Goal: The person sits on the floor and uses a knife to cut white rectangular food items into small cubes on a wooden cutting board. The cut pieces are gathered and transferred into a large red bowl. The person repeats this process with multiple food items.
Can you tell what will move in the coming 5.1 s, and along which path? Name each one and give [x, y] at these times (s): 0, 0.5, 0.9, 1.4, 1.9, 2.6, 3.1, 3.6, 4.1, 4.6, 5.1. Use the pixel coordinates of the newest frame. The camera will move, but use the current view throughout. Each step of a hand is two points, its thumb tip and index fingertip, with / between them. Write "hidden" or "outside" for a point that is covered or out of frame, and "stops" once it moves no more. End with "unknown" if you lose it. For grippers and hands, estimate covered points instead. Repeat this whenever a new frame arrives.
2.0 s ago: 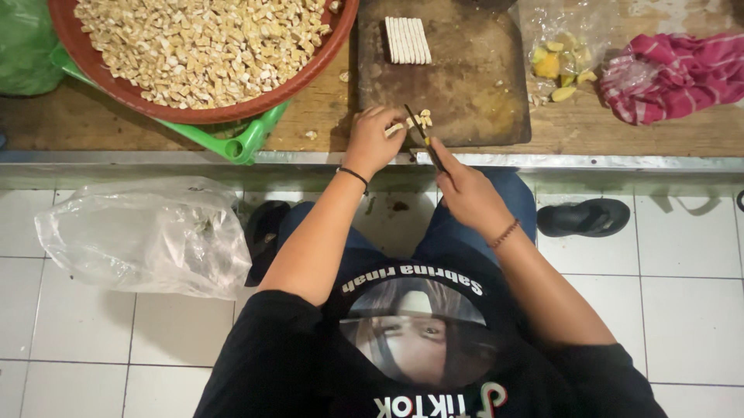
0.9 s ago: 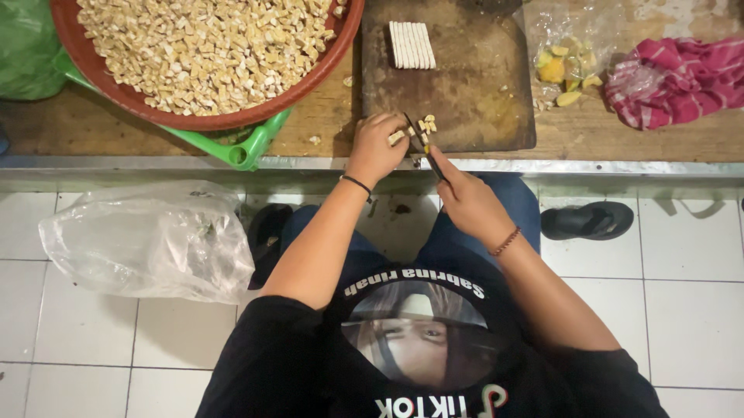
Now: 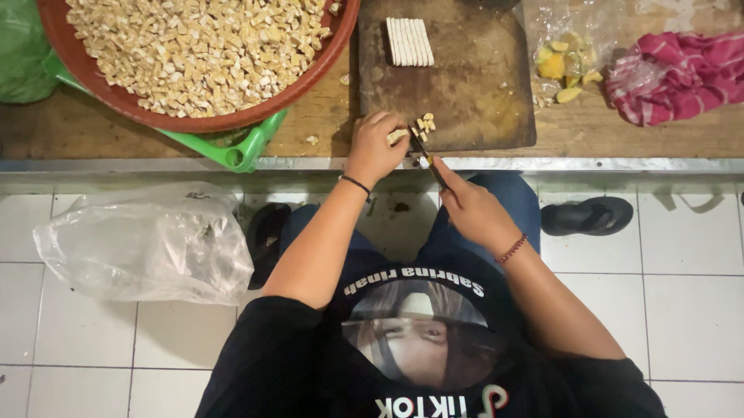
black and yellow utility knife: [428, 158] [423, 150] [423, 153] [426, 149] [416, 147] [423, 148] [414, 146] [422, 150] [410, 143] [421, 153] [409, 144]
right hand: [446, 192]/[436, 157] [438, 181]/[429, 143] [437, 183]/[429, 147] [443, 185]/[434, 148] [430, 182]/[422, 143] [440, 183]/[431, 145] [429, 179]/[420, 142] [438, 182]/[429, 145] [427, 175]/[418, 140] [440, 186]/[429, 150] [426, 176]/[416, 140]

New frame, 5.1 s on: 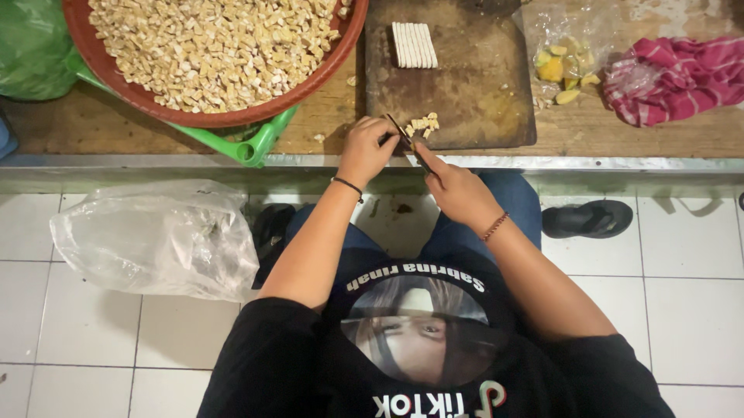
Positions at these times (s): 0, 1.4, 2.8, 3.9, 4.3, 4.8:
black and yellow utility knife: [413, 145] [422, 153] [474, 159] stops
small bunch of tempeh cubes: [423, 124] [423, 124] [421, 89] [414, 108] [420, 111] hidden
left hand: [396, 137]/[392, 134] [394, 133]/[393, 125] [427, 91]/[421, 82] outside [425, 120]/[426, 100] [348, 33]/[348, 33]
right hand: [429, 177]/[419, 141] [442, 185]/[430, 150] [480, 194]/[485, 160] stops

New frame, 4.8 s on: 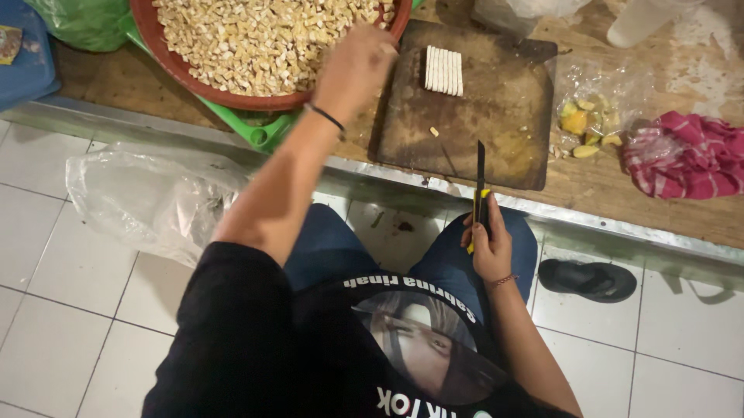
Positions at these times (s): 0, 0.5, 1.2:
black and yellow utility knife: [480, 193] [480, 191] [490, 175]
left hand: [387, 47]/[387, 47] [434, 134]/[444, 124] [317, 94]/[309, 43]
right hand: [479, 225]/[491, 194] [478, 224]/[490, 193] [482, 199]/[497, 171]

